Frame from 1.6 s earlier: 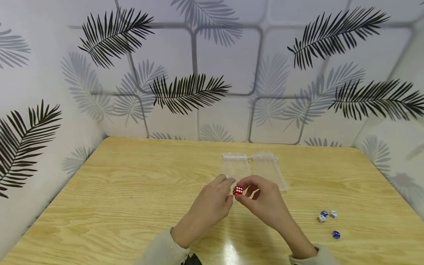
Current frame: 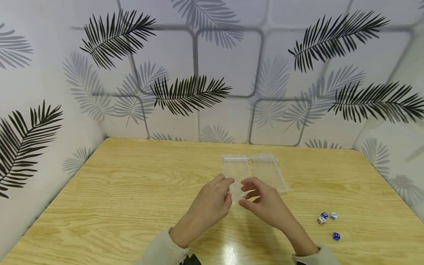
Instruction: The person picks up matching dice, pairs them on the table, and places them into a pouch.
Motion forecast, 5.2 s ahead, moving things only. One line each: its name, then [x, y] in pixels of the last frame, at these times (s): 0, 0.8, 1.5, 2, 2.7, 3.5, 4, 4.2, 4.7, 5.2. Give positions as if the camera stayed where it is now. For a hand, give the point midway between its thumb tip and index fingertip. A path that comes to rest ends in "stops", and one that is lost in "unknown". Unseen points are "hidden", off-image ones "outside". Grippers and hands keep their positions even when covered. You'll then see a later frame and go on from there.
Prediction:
pair of red dice: hidden hidden [234, 204] [239, 211] [240, 209] [236, 203] [214, 190] [203, 189] [207, 186] [208, 183]
sheer white drawstring pouch: [237, 194] [236, 194] [235, 193] [236, 199] [236, 198] [233, 193] [208, 182] [197, 179] [198, 172] [199, 171]
left hand: [231, 184] [230, 180] [222, 178] [218, 178] [213, 179] [200, 172] [182, 163] [175, 159] [177, 148] [185, 156]
right hand: [238, 188] [245, 187] [253, 182] [259, 180] [268, 180] [277, 176] [252, 165] [243, 163] [234, 152] [229, 157]

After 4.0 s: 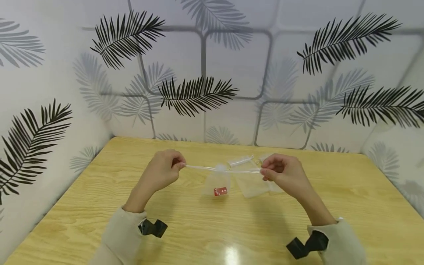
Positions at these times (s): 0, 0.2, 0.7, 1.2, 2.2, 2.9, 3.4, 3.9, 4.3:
pair of red dice: [221, 191] [209, 190] [212, 186] [213, 184] stops
sheer white drawstring pouch: [218, 183] [207, 180] [206, 173] [207, 172] stops
left hand: [188, 164] [182, 160] [184, 148] [190, 157] [194, 162] [232, 171] [255, 191] [247, 199] [240, 196]
right hand: [259, 167] [250, 164] [240, 153] [235, 159] [243, 163] [275, 176] [304, 194] [323, 209] [331, 219]

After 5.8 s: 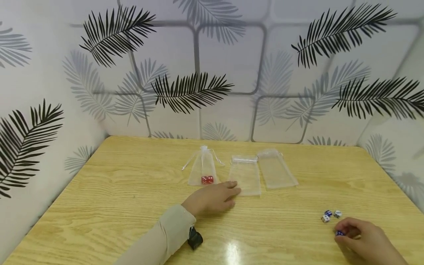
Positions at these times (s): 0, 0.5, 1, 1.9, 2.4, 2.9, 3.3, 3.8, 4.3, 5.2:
blue die: [340, 233] [321, 233] [295, 236] [285, 233] stops
right hand: [325, 226] [310, 227] [287, 228] [276, 227] [286, 220] [313, 209] [324, 206] [321, 208] [320, 210] [312, 207]

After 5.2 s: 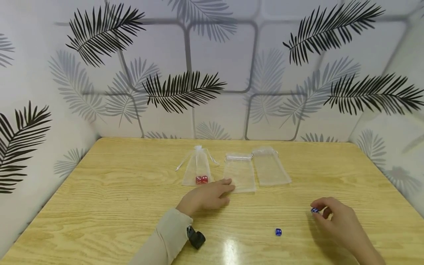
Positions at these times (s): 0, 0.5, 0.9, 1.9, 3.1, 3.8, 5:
blue die: [315, 211] [297, 218] [285, 227] [282, 230] stops
right hand: [305, 204] [289, 211] [276, 220] [274, 223] [273, 219] [271, 195] [251, 187]

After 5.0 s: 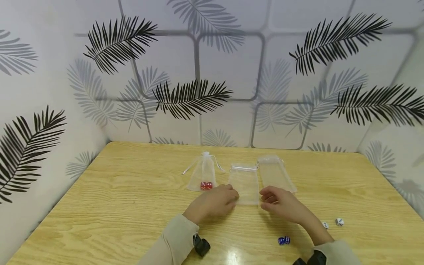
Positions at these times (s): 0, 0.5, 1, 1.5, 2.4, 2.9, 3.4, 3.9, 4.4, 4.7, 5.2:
sheer white drawstring pouch: [244, 185] [247, 194] [245, 193] [246, 198] [251, 194] [257, 195] [259, 192] [266, 200] [263, 199] [260, 196] [254, 188]
left hand: [235, 197] [235, 197] [238, 195] [236, 190] [240, 191] [248, 194] [248, 196] [239, 183] [237, 176] stops
right hand: [257, 194] [258, 193] [261, 193] [262, 190] [267, 176] stops

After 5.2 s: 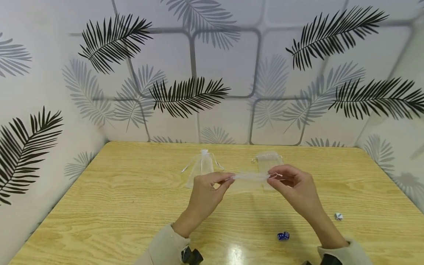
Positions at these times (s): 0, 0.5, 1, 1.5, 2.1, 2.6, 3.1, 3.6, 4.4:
sheer white drawstring pouch: [252, 185] [250, 182] [248, 185] [249, 187] [246, 185] [246, 187] [240, 181] [236, 183] [235, 184]
left hand: [235, 175] [236, 176] [238, 180] [239, 184] [237, 183] [234, 181] [235, 181] [232, 180] [231, 180]
right hand: [265, 173] [261, 177] [258, 180] [259, 181] [258, 181] [255, 183] [253, 185] [256, 187] [274, 215]

